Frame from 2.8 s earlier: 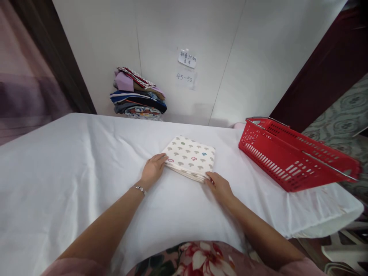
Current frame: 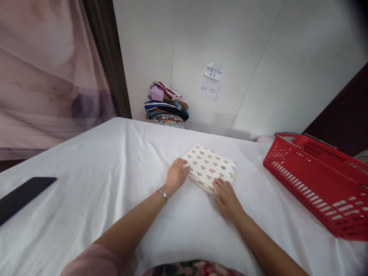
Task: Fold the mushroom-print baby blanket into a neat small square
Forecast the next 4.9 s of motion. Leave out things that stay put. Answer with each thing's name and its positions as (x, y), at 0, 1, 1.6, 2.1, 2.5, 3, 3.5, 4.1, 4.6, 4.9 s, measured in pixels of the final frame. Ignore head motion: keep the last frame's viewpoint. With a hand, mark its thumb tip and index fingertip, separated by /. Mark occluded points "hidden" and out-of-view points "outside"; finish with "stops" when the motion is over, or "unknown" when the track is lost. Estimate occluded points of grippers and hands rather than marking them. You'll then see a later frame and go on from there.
mushroom-print baby blanket: (208, 168) (208, 167) (208, 167) (207, 167) (207, 166) (206, 165) (208, 165) (199, 174) stops
left hand: (188, 167)/(188, 166) (184, 168)/(186, 164) (185, 169)/(190, 168) (187, 169)/(190, 169) (180, 169)/(190, 169) (193, 179)/(199, 173) (191, 165)/(193, 164) (178, 178)/(173, 170) (193, 162)/(189, 155) (192, 163)/(188, 155)
right hand: (215, 196)/(211, 183) (216, 196)/(209, 184) (216, 197)/(209, 184) (215, 196)/(209, 184) (216, 196)/(209, 184) (206, 196)/(200, 181) (209, 188)/(207, 175) (219, 173)/(218, 164) (204, 165)/(206, 157) (205, 167)/(206, 161)

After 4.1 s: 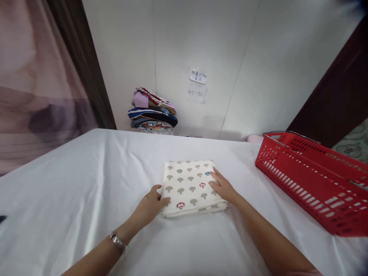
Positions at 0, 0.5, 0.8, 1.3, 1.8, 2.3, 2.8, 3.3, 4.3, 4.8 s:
left hand: (166, 194)/(161, 185) (183, 173)/(179, 165) (182, 174)/(178, 166) (186, 186)/(182, 175) (184, 196)/(181, 182) (183, 187)/(180, 178) (180, 174)/(174, 166) (178, 174)/(175, 168) (182, 213)/(185, 206) (182, 212)/(187, 206)
right hand: (212, 182)/(210, 172) (196, 174)/(197, 165) (197, 177)/(198, 169) (197, 205)/(194, 192) (197, 207)/(194, 194) (202, 206)/(201, 192) (202, 207)/(200, 193) (211, 182)/(214, 171) (199, 208)/(193, 200) (215, 207)/(207, 204)

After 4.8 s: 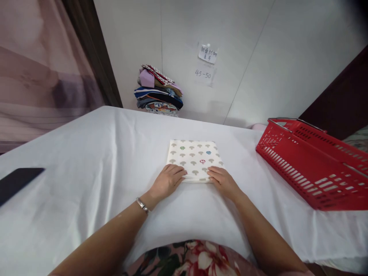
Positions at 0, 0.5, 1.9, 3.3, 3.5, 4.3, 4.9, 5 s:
left hand: (183, 178)/(188, 174) (188, 177)/(190, 177) (188, 180)/(190, 179) (189, 176)/(188, 166) (189, 172)/(187, 164) (184, 158)/(179, 151) (179, 154)/(171, 147) (178, 153)/(169, 146)
right hand: (212, 177)/(206, 174) (219, 175)/(210, 171) (220, 181)/(214, 178) (216, 193)/(213, 178) (220, 188)/(217, 174) (202, 167)/(203, 158) (212, 158)/(216, 150) (213, 156)/(220, 149)

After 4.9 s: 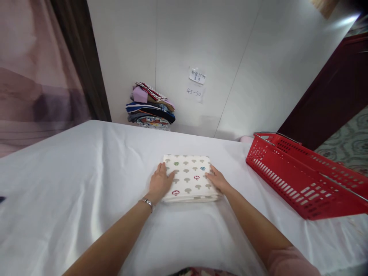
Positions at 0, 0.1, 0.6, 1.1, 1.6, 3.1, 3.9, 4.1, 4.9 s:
mushroom-print baby blanket: (189, 176) (189, 177) (189, 177) (193, 178) (192, 178) (177, 180) (177, 182) (177, 183) (176, 185)
left hand: (173, 171)/(165, 163) (172, 170)/(162, 162) (172, 169)/(164, 162) (171, 168)/(166, 157) (165, 171)/(170, 166) (156, 191)/(160, 192) (157, 161)/(157, 158) stops
right hand: (207, 173)/(210, 165) (208, 171)/(214, 163) (205, 162)/(202, 165) (211, 166)/(207, 154) (214, 165)/(209, 156) (193, 197)/(187, 187) (192, 160)/(189, 157) stops

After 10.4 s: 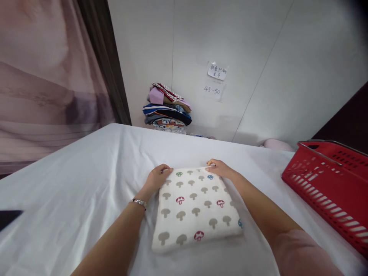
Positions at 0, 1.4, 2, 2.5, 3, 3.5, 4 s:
left hand: (172, 169)/(170, 172) (169, 167)/(169, 170) (168, 168)/(168, 170) (169, 169)/(168, 172) (169, 169)/(168, 172) (184, 175)/(184, 168) (188, 182)/(187, 172)
right hand: (207, 170)/(209, 169) (194, 169)/(195, 171) (190, 169)/(193, 172) (198, 169)/(203, 172) (204, 166)/(209, 172) (204, 166)/(209, 172) (190, 192)/(187, 174)

